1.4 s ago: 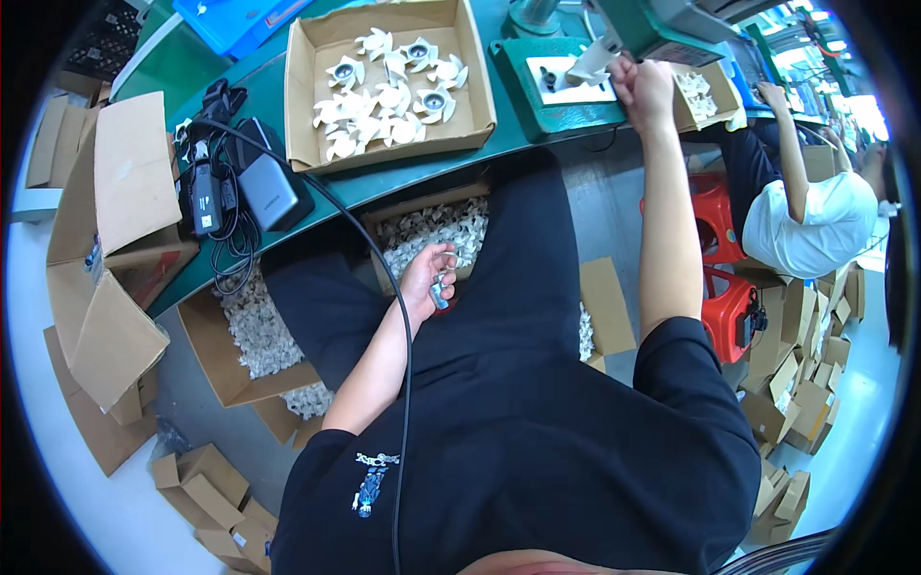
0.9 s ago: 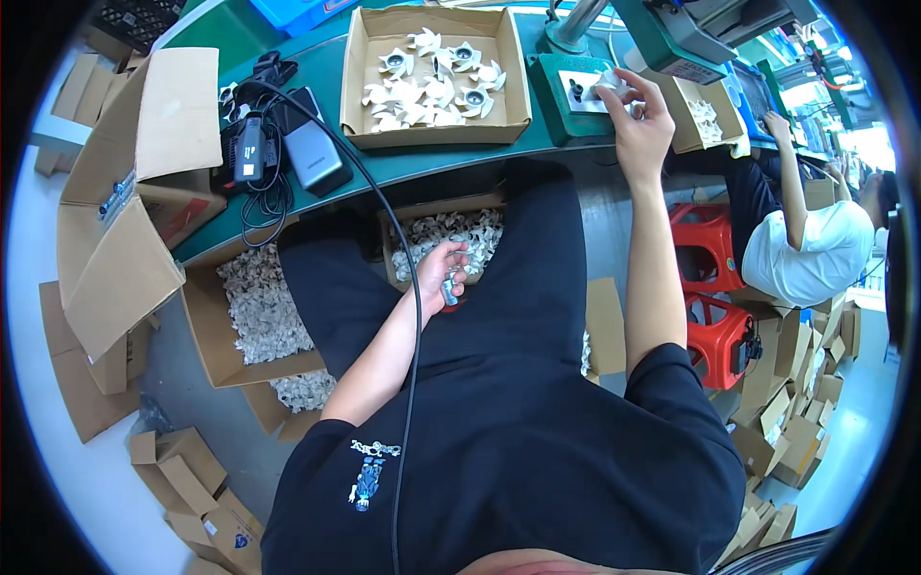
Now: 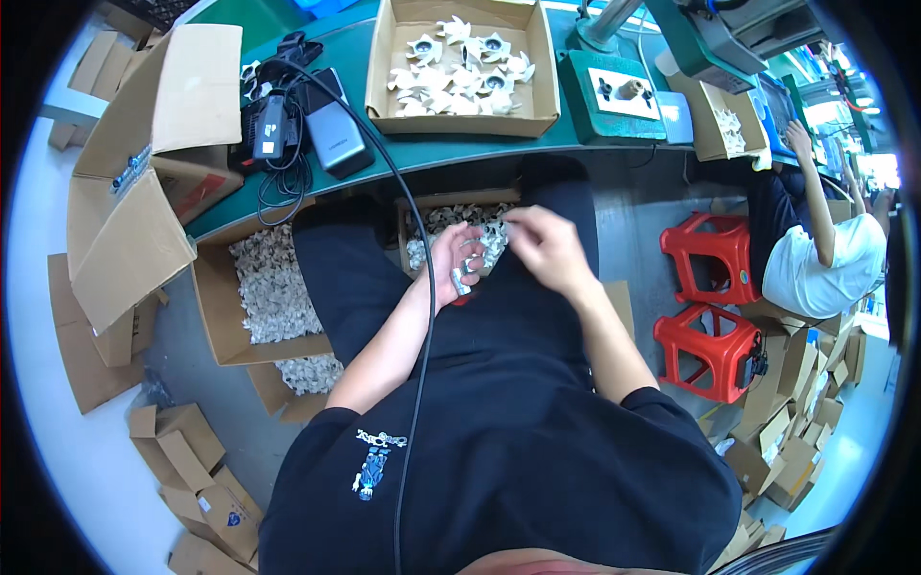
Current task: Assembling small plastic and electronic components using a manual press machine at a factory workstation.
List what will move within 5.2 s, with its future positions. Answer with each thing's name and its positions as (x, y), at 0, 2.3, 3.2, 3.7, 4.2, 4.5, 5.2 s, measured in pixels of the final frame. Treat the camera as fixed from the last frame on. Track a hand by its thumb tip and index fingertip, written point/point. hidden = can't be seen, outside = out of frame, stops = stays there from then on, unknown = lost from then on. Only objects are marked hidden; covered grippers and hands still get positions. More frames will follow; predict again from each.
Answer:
white plastic impeller: hidden hidden hidden hidden (695, 82) (657, 76) (627, 76)
metal bushing: (505, 227) (631, 79) (631, 79) (631, 79) (631, 79) (631, 79) hidden
right hand: (515, 224)/(513, 214) (688, 85)/(690, 77) (712, 89)/(711, 82) (712, 112)/(719, 106) (699, 75)/(696, 86) (671, 67)/(657, 71) (644, 71)/(639, 92)

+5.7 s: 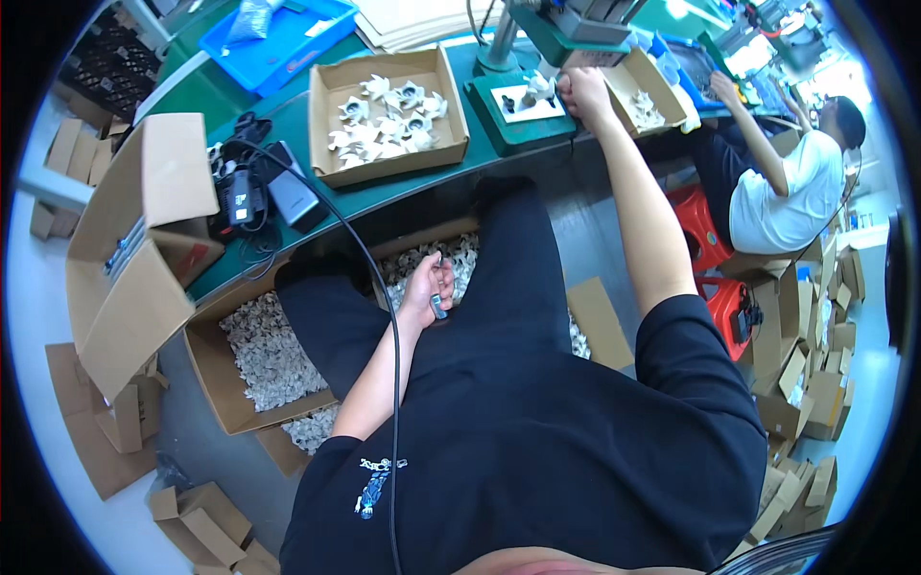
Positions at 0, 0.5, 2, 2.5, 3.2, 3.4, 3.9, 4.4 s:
handful of metal bushings: (437, 302) (424, 306) (432, 313) (457, 309) (441, 342) (427, 330) (425, 321) (429, 318)
metal bushing: hidden hidden (438, 267) (469, 249) (541, 90) stops
left hand: (437, 254)/(447, 268) (415, 258)/(428, 270) (428, 259)/(447, 271) (452, 237)/(481, 258) (439, 300)/(450, 312) (427, 292)/(434, 302) (422, 286)/(428, 293) (426, 282)/(432, 291)
right hand: (565, 69)/(562, 86) (566, 77)/(558, 75) (466, 113)/(466, 89) (470, 256)/(460, 232) (525, 93)/(532, 84) (526, 96)/(532, 86) (637, 86)/(647, 86) (633, 77)/(644, 86)

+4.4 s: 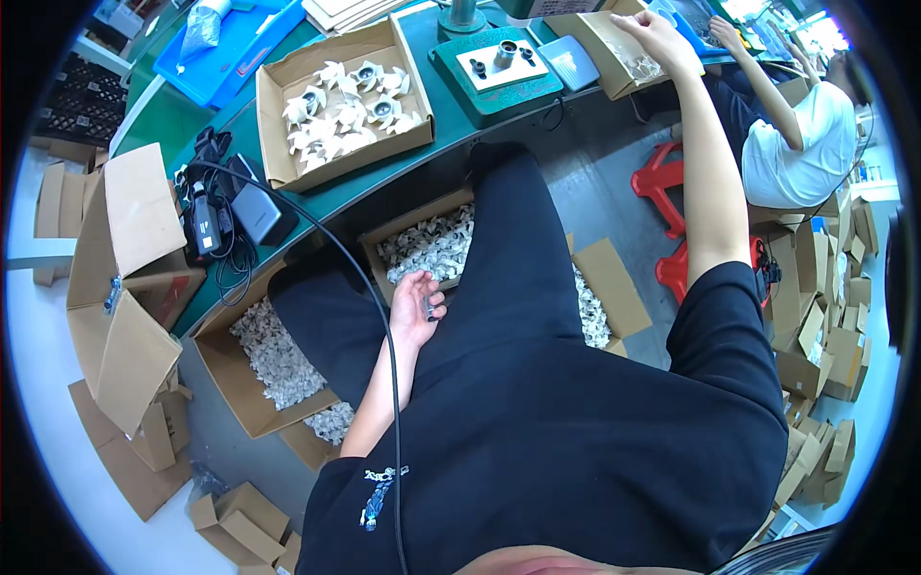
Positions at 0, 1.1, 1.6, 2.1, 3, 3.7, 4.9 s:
handful of metal bushings: (427, 306) (431, 306) (433, 305) (435, 304) (435, 291) (426, 275) (430, 270)
metal bushing: hidden hidden hidden hidden (444, 288) (437, 264) (507, 52)
left hand: (420, 269)/(428, 278) (425, 270)/(433, 277) (428, 269)/(436, 275) (429, 269)/(436, 276) (429, 278)/(430, 275) (412, 269)/(423, 259) (417, 266)/(429, 261)
right hand: (620, 22)/(635, 31) (541, 31)/(505, 55) (536, 32)/(513, 56) (524, 33)/(514, 65) (531, 46)/(526, 34) (406, 129)/(417, 83) (504, 59)/(503, 43)

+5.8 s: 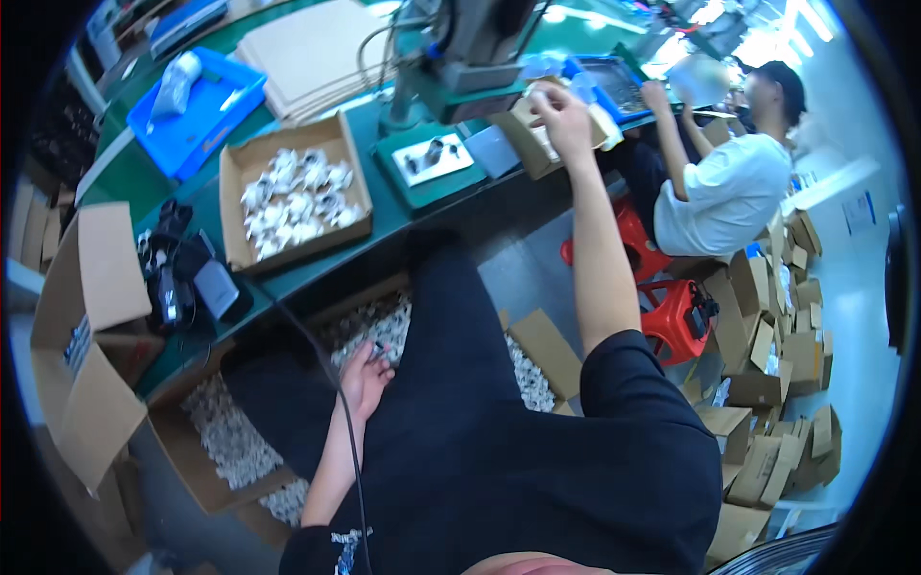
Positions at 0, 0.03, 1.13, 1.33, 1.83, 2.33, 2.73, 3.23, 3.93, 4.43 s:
white plastic impeller: (538, 102) (531, 103) (442, 146) (443, 145) (447, 140) (439, 143) (439, 146) (453, 137) (440, 153) hidden
right hand: (529, 99)/(530, 89) (525, 96)/(526, 86) (452, 152)/(439, 138) (453, 150)/(439, 137) (477, 123)/(475, 110) (458, 146)/(447, 134) (450, 151)/(437, 142) (459, 106)/(458, 107) (422, 165)/(447, 129) (373, 207)/(373, 175)

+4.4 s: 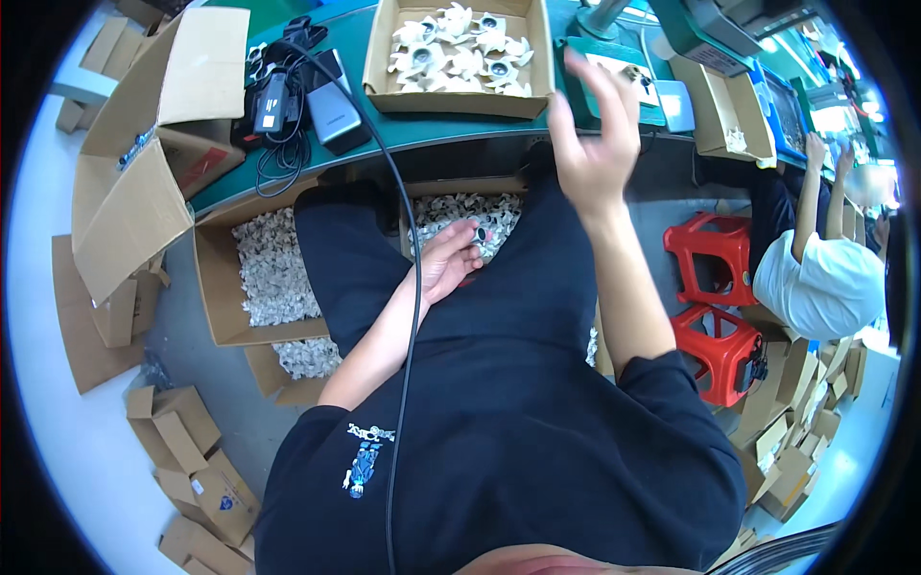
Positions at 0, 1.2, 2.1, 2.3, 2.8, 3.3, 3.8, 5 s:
white plastic impeller: hidden hidden (745, 112) (668, 68) (648, 66) (654, 69) (641, 72) (631, 75)
metal bushing: (479, 234) (634, 69) (637, 71) (637, 71) (637, 71) (637, 71) hidden hidden
right hand: (558, 95)/(576, 63) (630, 75)/(635, 64) (749, 128)/(750, 108) (673, 81)/(686, 70) (653, 81)/(658, 60) (665, 83)/(668, 71) (651, 83)/(653, 72) (643, 76)/(641, 65)

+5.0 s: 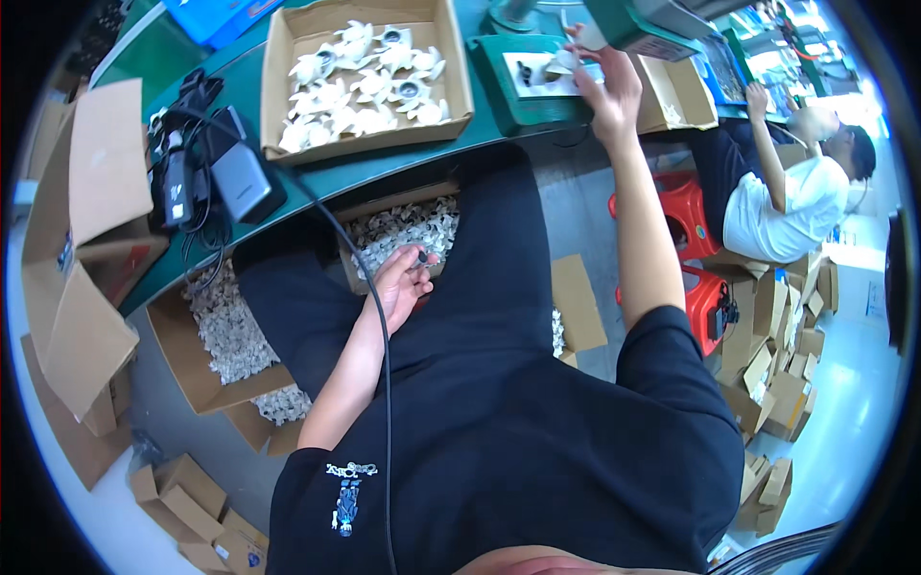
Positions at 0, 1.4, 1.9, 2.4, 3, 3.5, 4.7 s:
handful of metal bushings: (422, 259) (413, 264) (408, 257) (402, 255) (403, 255) hidden (405, 260)
metal bushing: hidden (448, 197) (579, 68) (565, 54) (566, 60) (564, 57) (558, 56)
left hand: (409, 247)/(420, 246) (392, 249)/(424, 253) (394, 241)/(412, 247) stops
right hand: (578, 62)/(573, 50) (451, 217)/(450, 199) (592, 73)/(570, 77) (577, 49)/(579, 93) (582, 52)/(592, 92) (576, 51)/(579, 83) (683, 86)/(683, 74)

